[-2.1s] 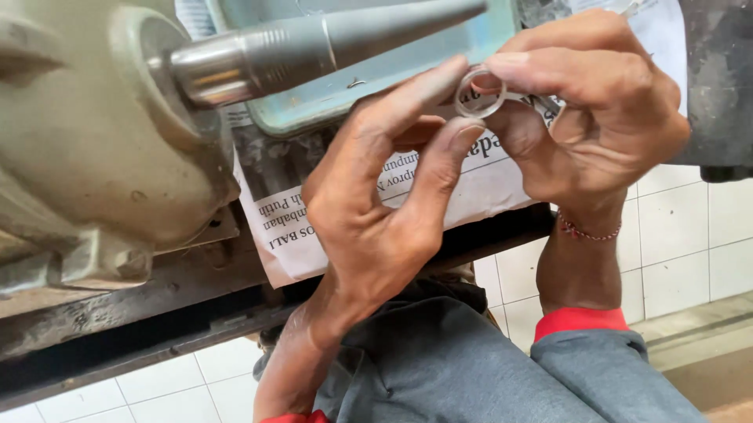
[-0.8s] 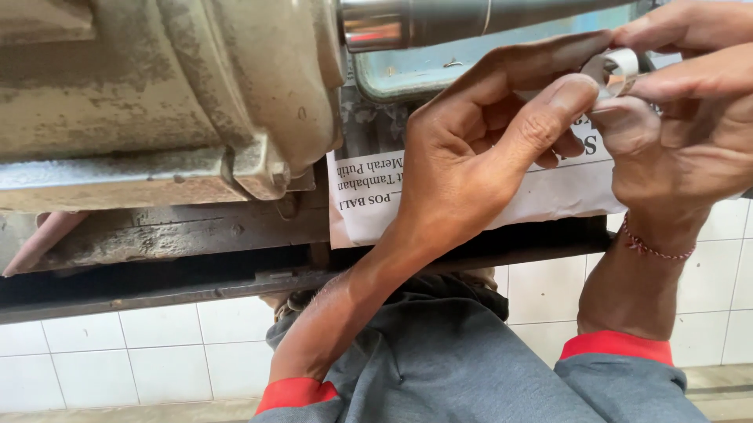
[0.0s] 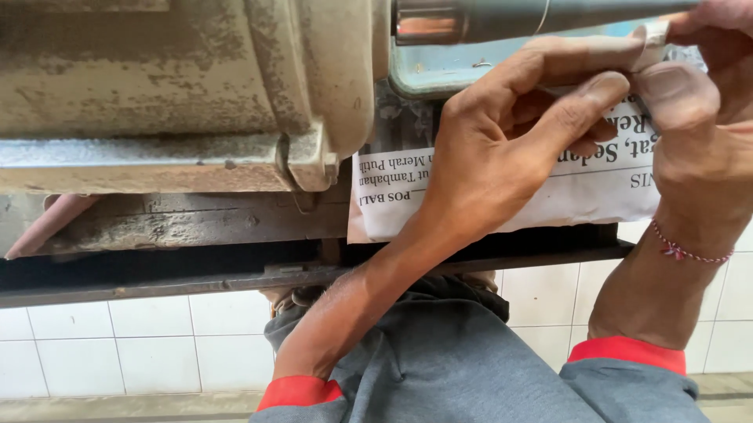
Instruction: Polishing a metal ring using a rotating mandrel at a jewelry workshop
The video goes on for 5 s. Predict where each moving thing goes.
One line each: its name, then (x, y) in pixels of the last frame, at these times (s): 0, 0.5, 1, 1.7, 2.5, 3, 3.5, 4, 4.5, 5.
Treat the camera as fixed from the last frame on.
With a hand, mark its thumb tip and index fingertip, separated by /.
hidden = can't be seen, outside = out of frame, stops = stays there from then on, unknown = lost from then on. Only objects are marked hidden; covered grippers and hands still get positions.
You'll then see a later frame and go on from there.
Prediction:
silver metal ring: (651, 45) (651, 64) outside (742, 40) (661, 19) (631, 12) (624, 10) stops
left hand: (616, 88)/(633, 50) (627, 101)/(635, 66) (609, 93)/(614, 76) (611, 94)/(615, 81) (587, 89)/(602, 66) (570, 81)/(578, 53) (570, 79)/(570, 49) (565, 76)/(567, 47) stops
right hand: (663, 61)/(692, 22) (661, 74)/(681, 38) outside (737, 72)/outside (654, 24)/(616, 49) (608, 26)/(543, 46) (620, 10)/(608, 61) (615, 14)/(577, 59) (611, 13)/(610, 57) (614, 14)/(586, 52)

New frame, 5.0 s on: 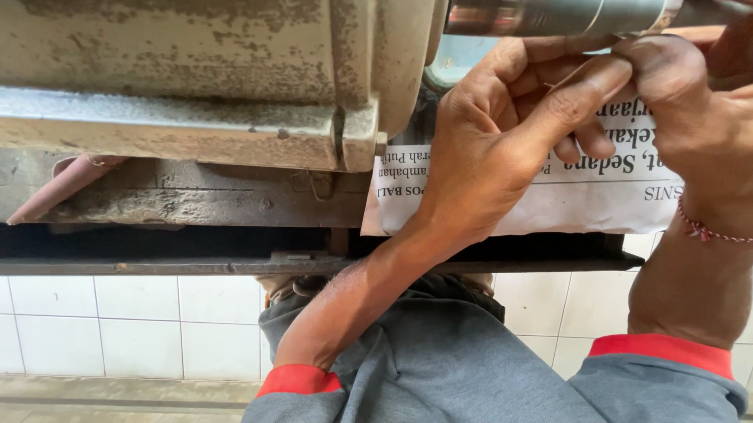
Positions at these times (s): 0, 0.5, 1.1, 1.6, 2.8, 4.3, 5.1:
silver metal ring: (665, 15) (663, 16) (659, 19) (660, 20) (657, 23) (654, 20) (646, 25)
left hand: (608, 81)/(606, 49) (608, 83)/(608, 43) (608, 79)/(607, 44) (609, 78)/(605, 46) (610, 78)/(602, 43) (602, 79)/(598, 49) (600, 83)/(588, 53)
right hand: (653, 23)/(619, 60) (650, 25)/(632, 53) (652, 27)/(622, 96) (652, 29)/(633, 51) (649, 21)/(620, 64) (626, 35)/(541, 68) (605, 48)/(594, 143)

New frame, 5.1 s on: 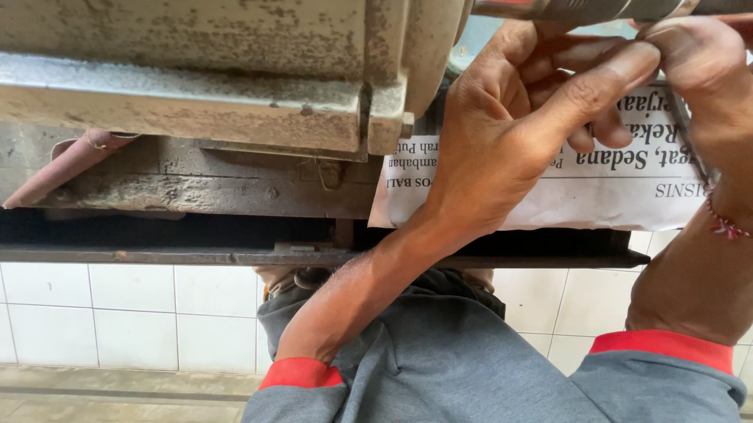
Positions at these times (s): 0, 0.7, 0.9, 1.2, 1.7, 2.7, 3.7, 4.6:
silver metal ring: (682, 8) (677, 9) (677, 11) (680, 8) (683, 4) outside outside outside
right hand: (638, 32)/(615, 134) (583, 39)/(588, 117) (592, 40)/(606, 125) (594, 56)/(597, 122) (604, 47)/(611, 124) (675, 3)/outside (661, 11)/outside (674, 2)/outside

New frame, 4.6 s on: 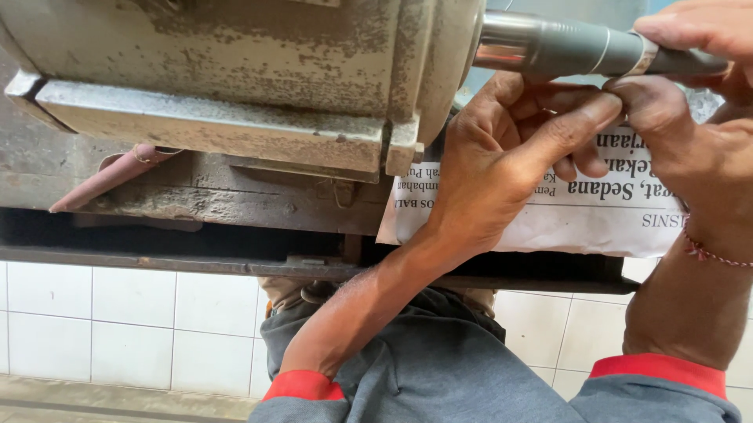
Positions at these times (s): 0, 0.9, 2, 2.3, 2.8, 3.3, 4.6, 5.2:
silver metal ring: (644, 56) (649, 55) (709, 133) (707, 136) (701, 138) (699, 135) (684, 135) (742, 64)
left hand: (603, 111)/(592, 85) (613, 108)/(594, 88) (662, 166)/(675, 116) (659, 164)/(670, 119) (654, 169)/(664, 127) (644, 169)/(653, 131) (657, 158)/(657, 142) (638, 126)/(657, 118)
right hand: (645, 62)/(659, 30) (640, 66)/(657, 32) (693, 149)/(727, 114) (680, 135)/(727, 115) (687, 140)/(733, 128) (688, 134)/(712, 129) (673, 142)/(718, 120) (729, 83)/outside

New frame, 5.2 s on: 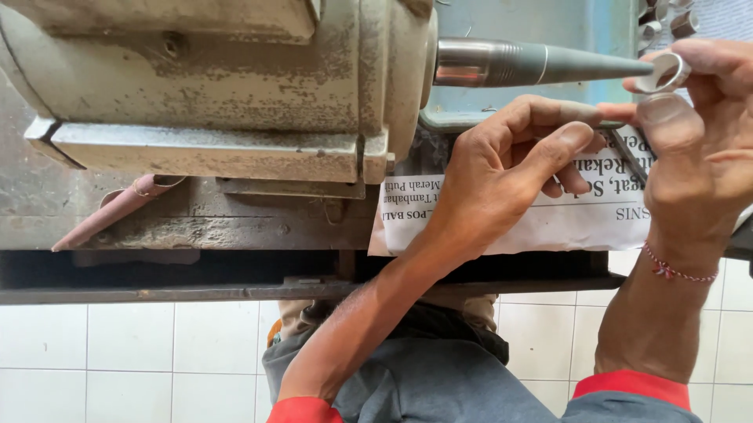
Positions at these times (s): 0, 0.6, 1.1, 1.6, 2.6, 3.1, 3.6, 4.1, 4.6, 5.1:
silver metal ring: (664, 73) (623, 77) (593, 75) (589, 74) (585, 76) (586, 75) (582, 75) stops
left hand: (580, 131)/(597, 124) (573, 126)/(589, 107) (561, 118)/(566, 100) (563, 114)/(559, 99) (562, 113)/(555, 102) (563, 114)/(557, 99) (558, 114)/(552, 101) (554, 116)/(552, 100) (553, 115)/(552, 99) (553, 115)/(559, 98)
right hand: (656, 90)/(678, 57) (617, 88)/(642, 52) (590, 82)/(610, 48) (584, 78)/(603, 49) (592, 83)/(597, 49) (592, 79)/(592, 47) (584, 82)/(594, 49) (575, 82)/(591, 51) (586, 81)/(586, 50) (592, 85)/(588, 54)

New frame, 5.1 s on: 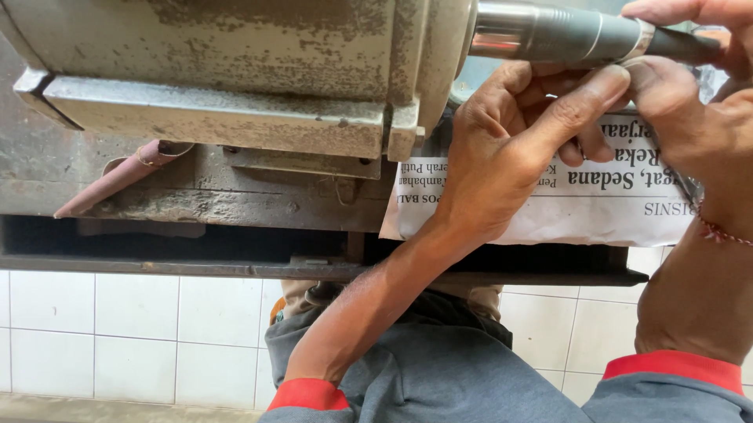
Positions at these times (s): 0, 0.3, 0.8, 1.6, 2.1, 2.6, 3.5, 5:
silver metal ring: (639, 41) (641, 40) (641, 37) (748, 31) (707, 107) (703, 110) (696, 107) (693, 115)
left hand: (611, 85)/(613, 68) (614, 84)/(614, 65) (617, 79)/(614, 65) (653, 100)/(662, 87) (664, 129)/(685, 104) (664, 136)/(682, 80) (644, 115)/(670, 60) (671, 130)/(696, 82)
right hand: (646, 58)/(646, 21) (645, 53)/(645, 21) (651, 45)/(642, 17) outside/(748, 25) (687, 106)/(743, 92) (681, 109)/(735, 117) (683, 107)/(729, 116) (692, 128)/(702, 85)

